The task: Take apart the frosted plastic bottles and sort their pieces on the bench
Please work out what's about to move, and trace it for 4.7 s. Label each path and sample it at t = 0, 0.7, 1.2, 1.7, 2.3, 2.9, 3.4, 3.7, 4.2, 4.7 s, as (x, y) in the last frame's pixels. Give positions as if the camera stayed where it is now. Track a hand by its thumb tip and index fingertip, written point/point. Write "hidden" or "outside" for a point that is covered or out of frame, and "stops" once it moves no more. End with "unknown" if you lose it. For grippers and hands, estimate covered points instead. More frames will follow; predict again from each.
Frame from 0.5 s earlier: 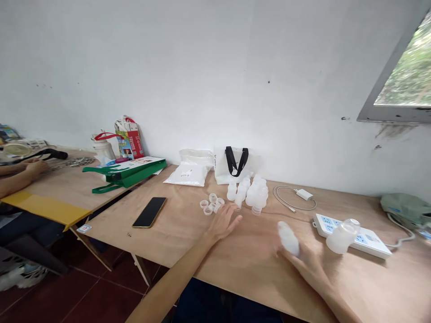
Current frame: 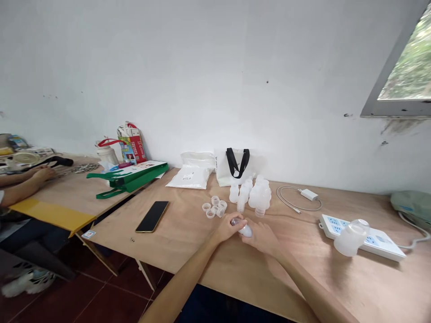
frosted plastic bottle: (245, 230) (246, 229) (248, 229) (245, 226) (253, 227) (276, 218) (285, 214) (285, 215) (283, 215) (280, 214)
clear plastic bottle cap: (236, 222) (234, 221) (236, 221) (233, 217) (238, 220) (263, 182) (265, 184) (266, 185) (266, 185) hidden
clear bottle nipple: hidden hidden hidden hidden hidden (282, 201) (292, 198) (292, 198) (289, 198) (281, 199)
left hand: (246, 222)/(241, 227) (244, 219)/(236, 228) (247, 222)/(238, 226) (240, 212)/(230, 223) (247, 218)/(238, 225) (269, 185)/(259, 186) unknown
right hand: (245, 235)/(244, 230) (244, 231)/(246, 227) (242, 230)/(245, 225) (241, 229)/(244, 227) (244, 230)/(246, 228) (270, 209)/(269, 210) (285, 203)/(284, 207) (284, 203)/(283, 207) (281, 203)/(281, 208) (275, 206)/(275, 207)

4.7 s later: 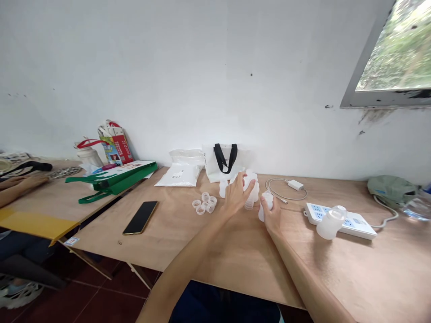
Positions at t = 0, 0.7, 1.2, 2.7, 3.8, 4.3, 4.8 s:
frosted plastic bottle: (265, 206) (252, 225) (244, 215) (247, 211) stops
clear bottle nipple: (267, 191) (239, 213) (223, 202) (227, 190) stops
left hand: (254, 183)/(247, 178) (240, 210)/(240, 215) (224, 196)/(225, 199) (232, 191)/(228, 183) (232, 189)/(231, 187) stops
right hand: (261, 198)/(262, 200) (239, 220)/(239, 221) (237, 217)/(239, 212) (239, 213)/(242, 208) stops

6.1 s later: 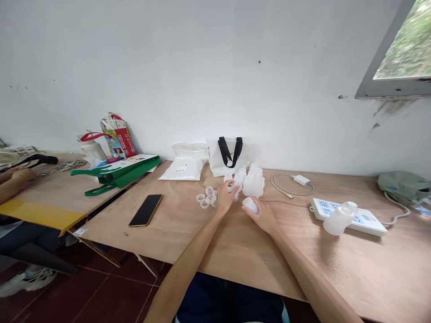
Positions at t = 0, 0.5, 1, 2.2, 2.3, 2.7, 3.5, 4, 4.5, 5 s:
frosted plastic bottle: (251, 205) (251, 211) (239, 212) (268, 185) (268, 184) (266, 180) stops
frosted plastic bottle: (338, 221) (338, 221) (338, 221) (338, 221) (338, 221) (338, 221) (318, 219) (308, 218) (242, 214) (241, 214)
clear plastic bottle cap: (349, 209) (349, 209) (349, 209) (349, 209) (349, 209) (349, 209) (321, 208) (308, 207) (233, 209) (230, 208)
frosted screw ring: (246, 201) (245, 205) (232, 207) (208, 193) (209, 194) (208, 193) hidden hidden hidden hidden
left hand: (237, 186)/(235, 183) (248, 203)/(247, 196) (237, 199)/(233, 207) (208, 193)/(211, 193) (208, 193)/(211, 193) (208, 193)/(210, 192) (208, 194)/(211, 194) (216, 201)/(219, 205) (245, 214)/(238, 209) (242, 207)/(230, 217)
right hand: (244, 207)/(246, 203) (243, 212)/(244, 206) (243, 211)/(238, 203) (270, 195)/(272, 181) unknown

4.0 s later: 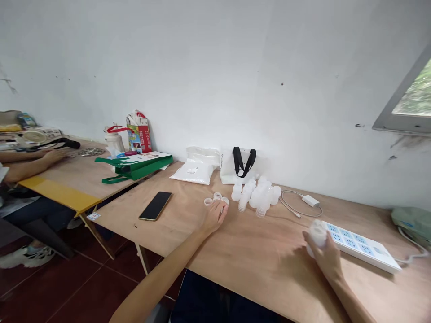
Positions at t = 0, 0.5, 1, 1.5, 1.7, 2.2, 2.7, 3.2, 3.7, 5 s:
frosted plastic bottle: (317, 240) (250, 224) (248, 225) (251, 222) (255, 219) (270, 215) (289, 216) (287, 217) (284, 219) (282, 221)
clear plastic bottle cap: (318, 229) (242, 218) (239, 216) (237, 213) (237, 210) (263, 174) (261, 178) hidden hidden hidden
clear bottle nipple: hidden hidden hidden hidden hidden hidden (296, 203) (292, 203) (290, 210) (288, 211)
frosted screw ring: hidden hidden hidden hidden hidden hidden (294, 209) (291, 210) (288, 214) (286, 215)
left hand: (226, 207)/(228, 211) (254, 225)/(246, 219) (251, 217)/(238, 226) (243, 209)/(240, 215) (243, 210)/(240, 205) (270, 179)/(269, 167) (261, 176)/(264, 180) (269, 204)/(269, 189) (275, 199)/(277, 191) (274, 203)/(270, 194)
right hand: (305, 233)/(312, 232) (248, 231)/(248, 228) (252, 228)/(247, 221) (251, 225)/(251, 221) (250, 220)/(254, 216) (263, 210)/(266, 211) (285, 206)/(286, 210) (288, 208)/(291, 208) (278, 213)/(289, 209) (270, 186)/(267, 182)

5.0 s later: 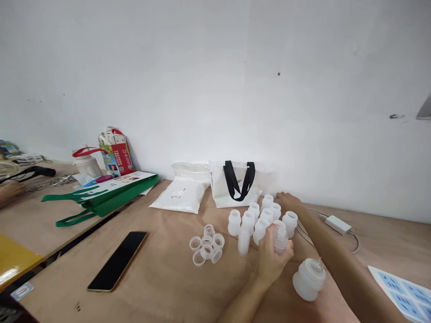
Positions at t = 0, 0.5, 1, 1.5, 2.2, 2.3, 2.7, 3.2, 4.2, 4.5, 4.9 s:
frosted plastic bottle: (308, 280) (308, 280) (308, 280) (308, 280) (295, 290) (271, 295) outside (254, 294) (262, 287) (265, 293) (270, 301)
clear plastic bottle cap: hidden (289, 192) (283, 225) hidden hidden hidden hidden hidden hidden hidden hidden
stack of clear bottle caps: (279, 237) (277, 236) (279, 242) (277, 255) (285, 274) stops
clear bottle nipple: (318, 264) (318, 264) (318, 264) (318, 264) (289, 264) (257, 272) (245, 288) (241, 274) (247, 270) (249, 274) (250, 275)
frosted screw ring: (314, 271) (314, 271) (314, 271) (314, 271) (292, 275) (263, 281) (253, 304) (247, 282) (253, 279) (256, 282) (258, 283)
left hand: (290, 245)/(282, 230) (287, 240)/(281, 225) (291, 243)/(281, 225) (279, 267)/(271, 246) (254, 281)/(254, 263) (259, 290)/(257, 271) (259, 301)/(251, 298) (251, 273)/(242, 291) (250, 275)/(243, 285) (251, 280)/(247, 287) (252, 276)/(248, 277)
right hand: (278, 205)/(274, 199) (291, 192)/(289, 188) (281, 233)/(278, 221) (291, 222)/(286, 213) (280, 288)/(283, 267) (260, 302)/(261, 281) (249, 318)/(247, 316) (248, 297)/(248, 278) (249, 297)/(248, 274) (254, 298)/(250, 277) (255, 299)/(250, 277)

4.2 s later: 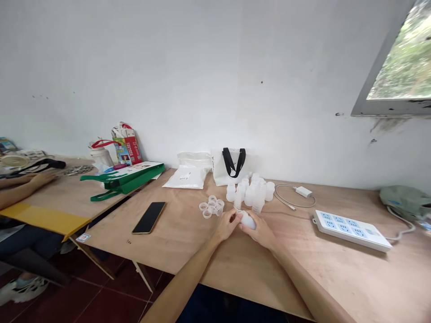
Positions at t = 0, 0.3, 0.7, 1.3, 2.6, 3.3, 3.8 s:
frosted plastic bottle: (249, 222) (250, 224) (253, 226) (257, 215) stops
clear bottle nipple: (239, 214) (241, 216) (241, 215) (238, 219) (236, 188) (238, 189) (239, 191)
frosted screw ring: (243, 217) (245, 219) (246, 217) (253, 210) stops
left hand: (241, 214)/(237, 223) (242, 216)/(239, 222) (242, 213)/(240, 217) (242, 223)/(239, 221) (239, 186)/(238, 189) (241, 188)/(240, 192) (242, 193)/(241, 192)
right hand: (240, 225)/(240, 217) (243, 225)/(241, 219) (244, 223)/(241, 217) (251, 214)/(253, 210) stops

